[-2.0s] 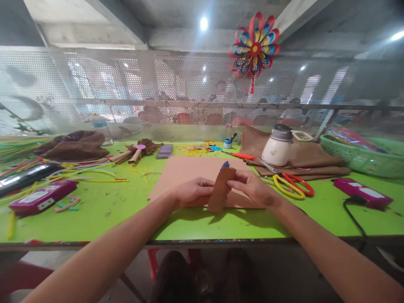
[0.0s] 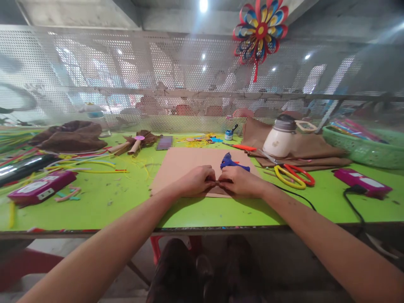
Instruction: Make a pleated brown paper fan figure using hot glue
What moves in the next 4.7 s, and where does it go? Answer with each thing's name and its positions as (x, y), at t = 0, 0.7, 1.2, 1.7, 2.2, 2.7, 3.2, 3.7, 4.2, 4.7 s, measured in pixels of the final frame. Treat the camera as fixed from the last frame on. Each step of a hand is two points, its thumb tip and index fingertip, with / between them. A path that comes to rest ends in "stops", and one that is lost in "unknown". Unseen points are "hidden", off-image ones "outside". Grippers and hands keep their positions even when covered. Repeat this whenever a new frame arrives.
pleated brown paper strip: (217, 184) (218, 184) (218, 183) (218, 184) (218, 184) (216, 184) (208, 181) (213, 175) (215, 173) (216, 172)
left hand: (216, 183)/(214, 184) (205, 185)/(212, 185) (214, 183)/(211, 185) (205, 186)/(211, 184) (201, 186)/(212, 185) (208, 184)/(211, 183) (212, 174)/(207, 184) (213, 176)/(211, 180) (215, 176)/(216, 175) (208, 176)/(209, 177)
right hand: (220, 184)/(222, 187) (230, 186)/(226, 187) (221, 184)/(225, 184) (232, 188)/(228, 187) (234, 187)/(230, 188) (226, 186)/(225, 187) (221, 177)/(218, 180) (221, 171)/(218, 168) (222, 172)/(219, 173) (225, 169)/(224, 172)

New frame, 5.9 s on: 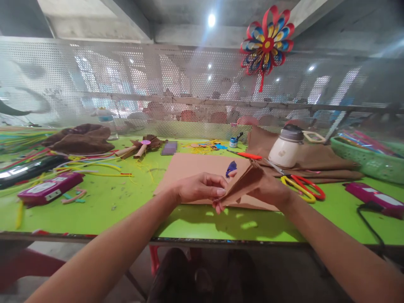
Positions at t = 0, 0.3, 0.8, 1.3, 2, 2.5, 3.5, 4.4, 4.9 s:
pleated brown paper strip: (240, 184) (244, 196) (222, 188) (221, 193) (222, 195) (223, 194) (223, 194) (223, 194) (217, 194)
left hand: (228, 194)/(227, 198) (232, 207)/(230, 211) (215, 169)/(217, 172) (217, 191)/(218, 192) (222, 195)/(220, 196) (221, 195)/(220, 195) (225, 198)/(218, 197) (217, 198)/(219, 198) (217, 185)/(217, 191)

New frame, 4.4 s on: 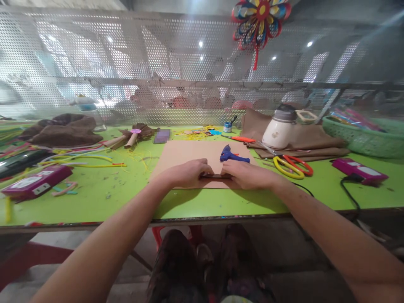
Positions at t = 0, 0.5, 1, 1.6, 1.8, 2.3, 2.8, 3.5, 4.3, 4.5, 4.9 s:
pleated brown paper strip: (216, 177) (210, 177) (209, 172) (214, 164) (216, 164) (217, 159) (217, 160) (217, 160) (217, 167) stops
left hand: (210, 181)/(212, 181) (209, 168)/(210, 175) (215, 169)/(215, 175) (220, 166)/(219, 173) (220, 166)/(219, 171) (216, 165)/(219, 162) (215, 167)/(210, 168) (212, 164)/(208, 172) (222, 169)/(219, 174) (223, 170)/(218, 174) (225, 171)/(215, 175)
right hand: (226, 182)/(225, 181) (226, 172)/(221, 174) (225, 166)/(217, 164) (222, 162)/(218, 160) (223, 163)/(219, 159) (224, 162)/(221, 160) (225, 160)/(222, 160) (230, 152)/(229, 158) (225, 153)/(226, 158) (223, 158)/(222, 157) (222, 156)/(222, 151)

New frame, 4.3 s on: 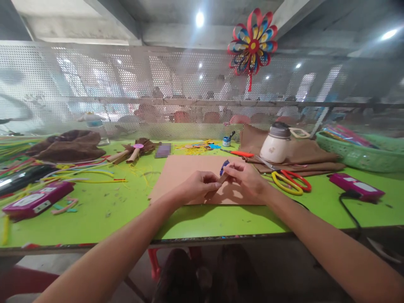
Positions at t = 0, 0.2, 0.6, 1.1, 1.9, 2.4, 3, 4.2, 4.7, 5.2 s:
pleated brown paper strip: (218, 184) (218, 185) (221, 186) (219, 183) (220, 183) (223, 176) (222, 177) (199, 156) (198, 154) (194, 151)
scissors with yellow and red handles: (281, 176) (281, 176) (281, 176) (281, 176) (281, 176) (281, 176) (281, 176) (281, 176) (278, 174) (280, 159)
left hand: (224, 186)/(221, 191) (224, 187)/(219, 191) (226, 188)/(217, 192) (224, 185)/(217, 190) (224, 186)/(218, 190) (223, 188)/(218, 192) (227, 177)/(222, 182) (201, 157)/(203, 157) (201, 157)/(201, 155) (195, 152)/(194, 149)
right hand: (226, 171)/(227, 175) (224, 175)/(223, 174) (223, 173)/(223, 168) (223, 173)/(221, 164) (222, 176)/(220, 166) (225, 171)/(225, 158) (224, 171)/(223, 162) (250, 157)/(248, 156) (283, 182)/(276, 171) (278, 166)/(270, 154)

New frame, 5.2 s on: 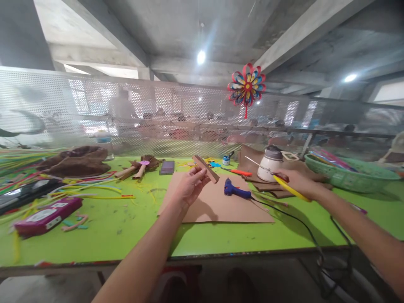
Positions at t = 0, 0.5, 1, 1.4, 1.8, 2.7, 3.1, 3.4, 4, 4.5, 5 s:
pleated brown paper strip: (206, 169) (196, 163) (196, 162) (196, 163) (197, 164) (197, 164) (199, 164) (201, 166) (203, 167) (204, 168) (209, 170)
scissors with yellow and red handles: (278, 178) (234, 188) (231, 192) (232, 193) stops
left hand: (206, 171)/(205, 168) (197, 165)/(196, 161) (197, 166)/(196, 160) (197, 167)/(196, 161) (198, 167)/(197, 161) (198, 167)/(198, 161) (198, 167)/(198, 161) (202, 169)/(201, 162) (202, 170)/(202, 162) (204, 170)/(204, 164) (209, 173)/(206, 162)
right hand: (277, 185)/(268, 174) (235, 198)/(233, 184) (227, 203)/(229, 187) (228, 204)/(229, 189) stops

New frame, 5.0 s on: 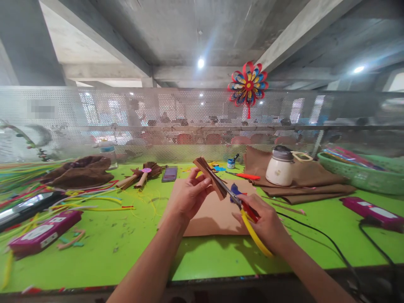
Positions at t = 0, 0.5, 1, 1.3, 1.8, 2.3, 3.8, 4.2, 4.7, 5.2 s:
pleated brown paper strip: (211, 178) (210, 177) (211, 178) (213, 180) (214, 180) (214, 180) (218, 184) stops
left hand: (211, 181)/(208, 168) (211, 181)/(207, 168) (212, 182)/(209, 169) (214, 183)/(211, 170) (214, 184)/(210, 170) (214, 184)/(211, 170) (219, 187)/(216, 172) stops

